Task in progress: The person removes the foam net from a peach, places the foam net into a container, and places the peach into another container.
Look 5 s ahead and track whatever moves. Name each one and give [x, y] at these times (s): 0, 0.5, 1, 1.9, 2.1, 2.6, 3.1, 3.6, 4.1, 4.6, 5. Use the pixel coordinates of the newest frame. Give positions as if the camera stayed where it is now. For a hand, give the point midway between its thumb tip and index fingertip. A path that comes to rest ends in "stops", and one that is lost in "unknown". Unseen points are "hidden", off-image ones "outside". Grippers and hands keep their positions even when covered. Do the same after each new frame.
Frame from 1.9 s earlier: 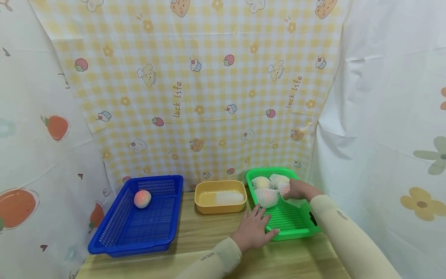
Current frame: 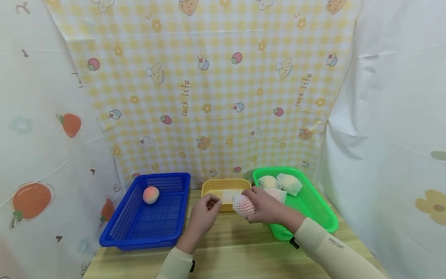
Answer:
pink and yellow peach: [245, 205] [233, 211] [228, 225] [225, 239] stops
white foam net: [243, 205] [231, 211] [227, 224] [224, 239] [223, 239] [224, 238] stops
left hand: [219, 203] [212, 201] [210, 202] [211, 204] [212, 205] [213, 205] [213, 207] [212, 209] [214, 222] stops
right hand: [243, 209] [230, 214] [225, 227] [222, 242] [221, 241] [221, 240] [226, 229] [232, 224] [231, 234] [227, 237] [226, 238]

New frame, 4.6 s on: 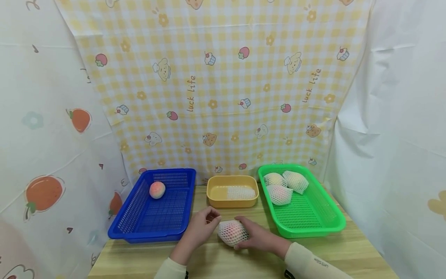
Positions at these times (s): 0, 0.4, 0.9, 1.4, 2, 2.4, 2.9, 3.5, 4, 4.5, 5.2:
pink and yellow peach: [233, 232] [232, 233] [232, 232] [236, 219] [235, 221] [234, 220] [230, 218] [224, 214] [223, 212] [221, 213] [217, 212]
white foam net: [233, 232] [232, 233] [231, 232] [235, 218] [235, 220] [233, 219] [232, 217] [231, 213] [233, 211] [234, 209] [239, 184]
right hand: [232, 233] [231, 234] [231, 234] [234, 220] [232, 223] [231, 222] [228, 221] [230, 218] [233, 215] [236, 211] [242, 180]

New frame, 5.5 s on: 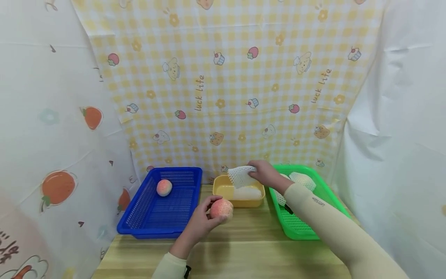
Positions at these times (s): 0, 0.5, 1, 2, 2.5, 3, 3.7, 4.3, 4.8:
white foam net: [241, 176] [234, 169] [229, 169] [227, 189] [228, 192] [225, 192] [230, 191] stops
right hand: [244, 172] [237, 166] [233, 168] [231, 189] [233, 194] [230, 198] [228, 191] [231, 188] [236, 191]

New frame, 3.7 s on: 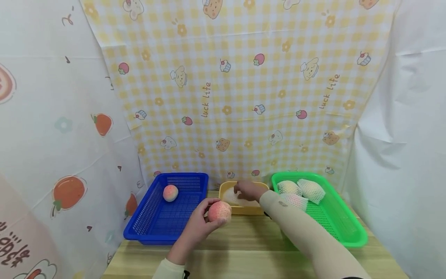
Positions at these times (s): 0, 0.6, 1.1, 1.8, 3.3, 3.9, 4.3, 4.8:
pink and yellow peach: [220, 212] [221, 213] [222, 212] [222, 212] [190, 187] [184, 180] [185, 186] [186, 189]
left hand: [221, 211] [222, 211] [223, 210] [223, 211] [193, 185] [184, 179] [183, 183] [184, 188]
right hand: [234, 197] [237, 195] [242, 198] [252, 211] [253, 217] [255, 221] [257, 222] [258, 224]

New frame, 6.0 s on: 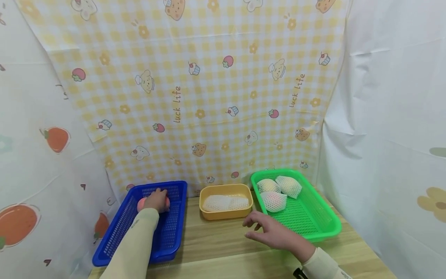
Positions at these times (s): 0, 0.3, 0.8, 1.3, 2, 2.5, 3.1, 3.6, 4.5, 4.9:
left hand: [164, 203] [163, 202] [161, 196] [167, 185] [218, 224] [226, 243] [227, 243] [233, 240] [273, 226] [282, 225]
right hand: [242, 232] [243, 233] [244, 233] [245, 234] [243, 235] [244, 237] [245, 236] [257, 226] [282, 215] [283, 212]

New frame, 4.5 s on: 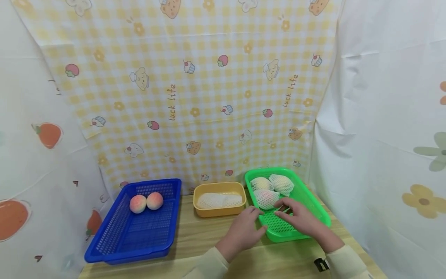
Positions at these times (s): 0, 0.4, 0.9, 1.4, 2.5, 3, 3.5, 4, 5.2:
peach wrapped in white foam net: [266, 198] [266, 198] [266, 198] [265, 198] [263, 197] [262, 196] [260, 187] [259, 189] [223, 212]
left hand: [264, 222] [274, 222] [275, 224] [275, 225] [274, 227] [275, 227] [274, 227] [270, 226] [197, 209]
right hand: [273, 212] [275, 209] [272, 200] [264, 195] [260, 202] [262, 198] [260, 189] [259, 191] [223, 216]

